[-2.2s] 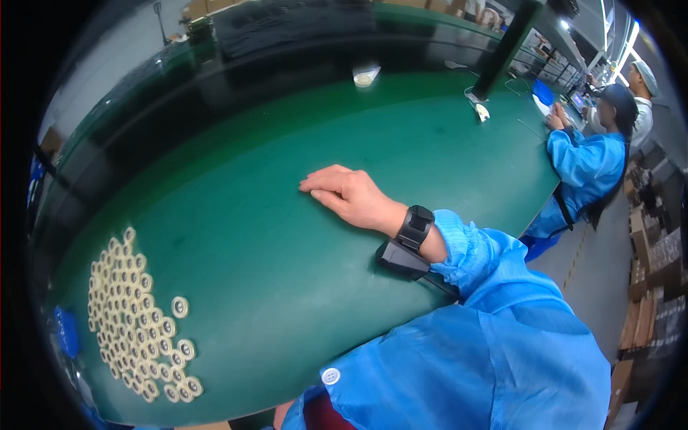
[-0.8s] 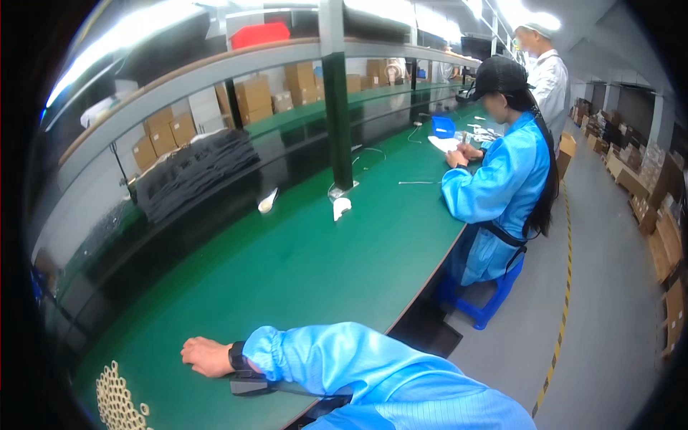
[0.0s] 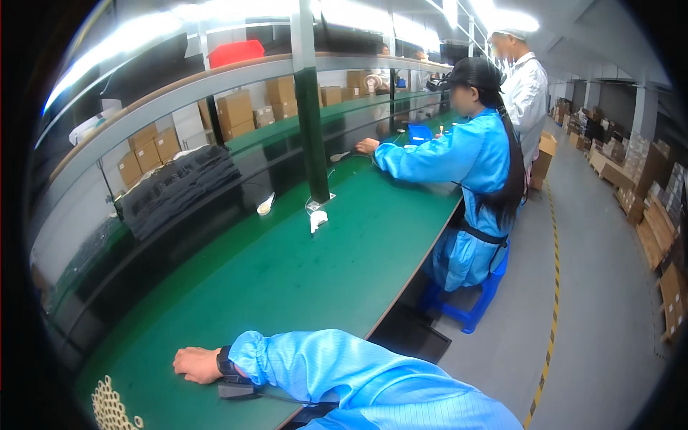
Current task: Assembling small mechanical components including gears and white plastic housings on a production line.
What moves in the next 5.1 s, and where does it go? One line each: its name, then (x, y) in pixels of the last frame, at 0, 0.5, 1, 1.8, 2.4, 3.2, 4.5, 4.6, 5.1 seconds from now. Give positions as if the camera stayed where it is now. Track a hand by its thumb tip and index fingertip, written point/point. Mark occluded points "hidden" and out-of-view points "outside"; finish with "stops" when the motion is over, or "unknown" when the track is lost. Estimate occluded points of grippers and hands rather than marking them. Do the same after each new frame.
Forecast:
cream gear with metal hub: (139, 421) (139, 421) (139, 421) (154, 406) (168, 390) (166, 367) (136, 340) (140, 338) (171, 328)
left hand: (296, 365)/(299, 349) outside outside/(150, 419) (159, 400)/(168, 394) (165, 401)/(177, 392) (174, 397)/(187, 392) (187, 390)/(198, 387) (186, 389)/(198, 387) outside
right hand: (190, 379)/(185, 375) (206, 374)/(195, 367) (170, 385)/(157, 381) (177, 414)/(159, 394) (175, 408)/(168, 393) (173, 377)/(169, 368) (144, 309)/(144, 336) (149, 306)/(149, 333) (192, 309)/(189, 312)

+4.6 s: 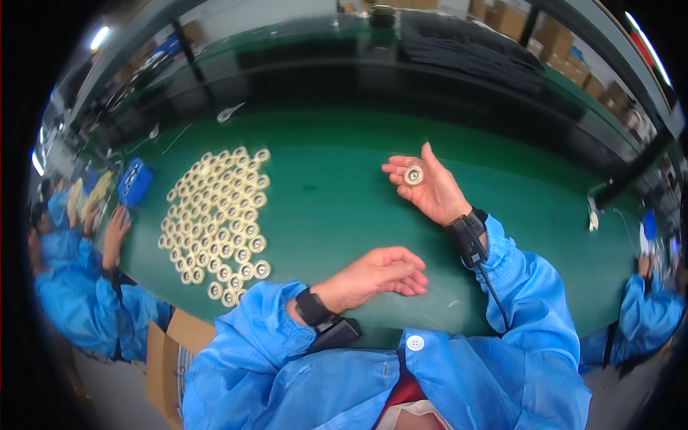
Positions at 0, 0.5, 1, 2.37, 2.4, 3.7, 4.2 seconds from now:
cream gear with metal hub: (414, 174) (485, 209) (478, 205) (474, 188) (478, 187) (442, 245) (434, 265)
white plastic housing with wire: (227, 114) (227, 114) (227, 114) (374, 121) (392, 137) (420, 270) (420, 275)
left hand: (414, 266)/(424, 269) (275, 286)/(232, 256) (247, 277)/(202, 247) (344, 121)/(342, 109) (364, 139)/(364, 125) (425, 280)/(419, 241) (427, 287)/(418, 249)
right hand: (430, 142)/(393, 159) (482, 193)/(468, 187) (464, 200)/(456, 196) (451, 193)/(454, 176) (455, 191)/(458, 173) (455, 240)/(436, 227) (445, 274)/(433, 242)

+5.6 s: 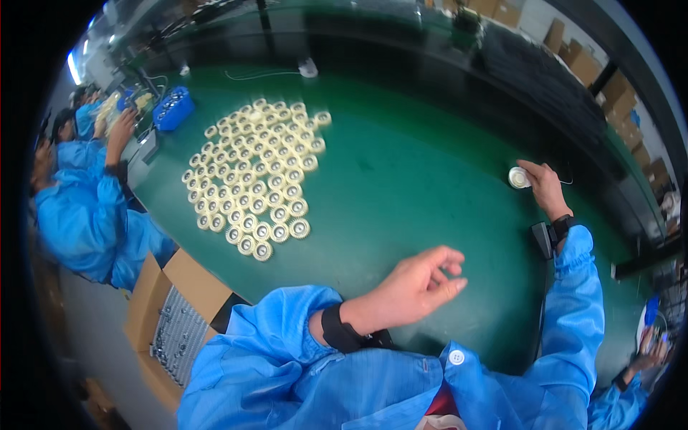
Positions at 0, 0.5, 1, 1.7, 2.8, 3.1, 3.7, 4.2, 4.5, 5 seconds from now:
cream gear with metal hub: (519, 177) (602, 230) stops
white plastic housing with wire: (523, 178) (604, 233) stops
cream gear with metal hub: (323, 118) (323, 118) (414, 149) (492, 237) (571, 259) (508, 281) (498, 291) (502, 304) (506, 294) (491, 300)
white plastic housing with wire: (308, 68) (308, 68) (308, 68) hidden (493, 287) (487, 293) (497, 296) (496, 305) (496, 301) (485, 298)
left hand: (459, 286)/(461, 261) (452, 281)/(460, 268) (440, 264)/(448, 256) (344, 81)/(333, 74) (490, 306)/(504, 266) (473, 306)/(480, 264) (481, 321)/(488, 275) (476, 329)/(487, 287) (477, 328)/(485, 286) (472, 327)/(480, 283)
right hand: (528, 175)/(522, 163) (337, 126)/(334, 101) (409, 161)/(413, 139) (482, 245)/(492, 223) (554, 259)/(552, 234) (512, 286)/(497, 259) (492, 307)/(493, 278) (493, 314)/(489, 291) (497, 309)/(499, 282) (485, 319)/(488, 288)

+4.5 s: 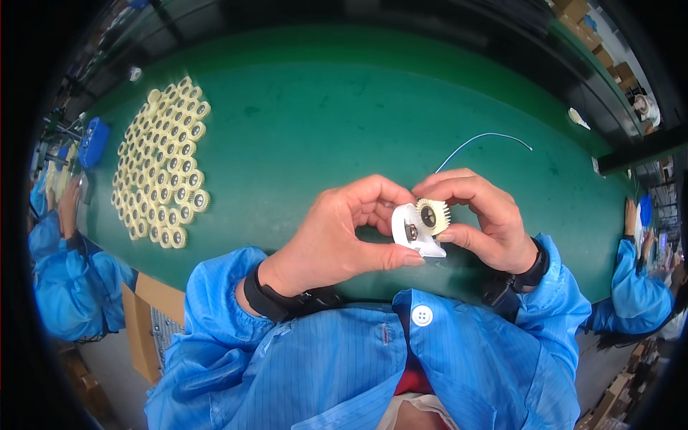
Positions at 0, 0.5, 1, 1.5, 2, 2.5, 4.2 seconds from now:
cream gear with metal hub: (432, 216) (411, 230) (376, 243) (414, 68) (443, 50) stops
white plastic housing with wire: (413, 231) (392, 229) (358, 233) (422, 68) (454, 56) stops
left hand: (415, 266)/(415, 207) (408, 266)/(407, 204) (386, 276)/(397, 216) (395, 207)/(385, 164) (380, 207)/(373, 183) (208, 137)/(199, 128) (220, 52)/(212, 48)
right hand: (440, 236)/(430, 198) (427, 252)/(416, 210) (404, 282)/(388, 218) (452, 89)/(437, 56) (365, 139)/(344, 114) (350, 172)/(337, 151) (369, 115)/(374, 97)

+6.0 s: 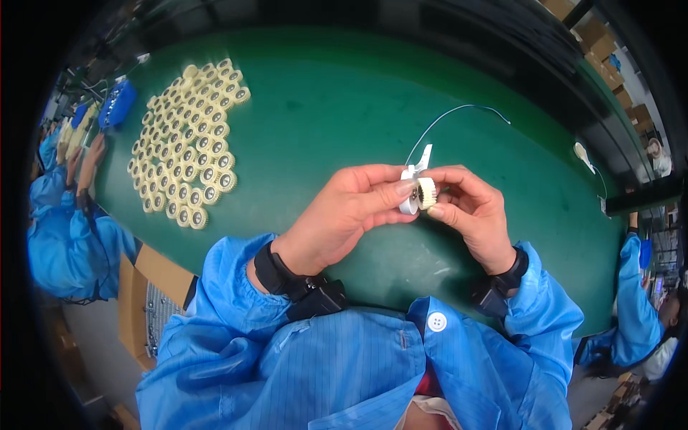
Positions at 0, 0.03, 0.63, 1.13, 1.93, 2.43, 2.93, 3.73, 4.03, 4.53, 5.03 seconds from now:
cream gear with metal hub: (426, 192) (425, 193) (420, 195) (486, 110) (603, 161) stops
white plastic housing with wire: (412, 185) (412, 186) (418, 186) (477, 108) (604, 157) stops
left hand: (406, 179)/(422, 174) (407, 180)/(422, 175) (413, 184)/(427, 173) (396, 180)/(414, 178) (389, 168)/(382, 147) (260, 94)/(255, 86) (255, 90)/(250, 83) (457, 166)/(452, 147) unknown
right hand: (430, 208)/(426, 174) (429, 209)/(426, 175) (419, 223)/(428, 177) (497, 98)/(472, 99) (491, 131)/(498, 106) (445, 160)/(444, 134) (441, 159)/(439, 138) (447, 167)/(461, 141) (450, 152)/(459, 137) (447, 152)/(454, 134) (448, 157)/(455, 140)

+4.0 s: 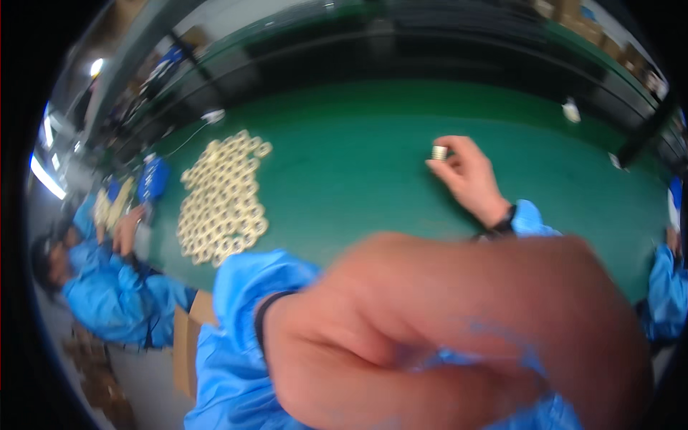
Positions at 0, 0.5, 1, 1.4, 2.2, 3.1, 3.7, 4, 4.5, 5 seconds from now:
cream gear with metal hub: (440, 153) (438, 153) (442, 156) (442, 165) (462, 127) (439, 141) (432, 163) (416, 183) (413, 199) (406, 211)
white plastic housing with wire: (213, 116) (213, 116) (213, 116) (233, 103) (377, 48) (423, 218) (361, 182) (358, 182) (367, 192) (382, 199)
left hand: (502, 401)/(620, 389) (496, 410)/(538, 419) (350, 70)/(335, 60) (267, 93)/(258, 92) (382, 92)/(384, 68) (415, 203)/(451, 211) (371, 179)/(405, 170) (373, 181)/(401, 167) (392, 196)/(409, 178) (395, 200)/(418, 191)
right hand: (434, 163)/(439, 147) (435, 163)/(437, 146) (438, 167)/(441, 151) (440, 176)/(442, 156) (465, 126)/(455, 120) (458, 132)/(427, 130) (436, 181)/(428, 136) (417, 201)/(414, 169) (416, 220)/(415, 187) (410, 229)/(414, 204)

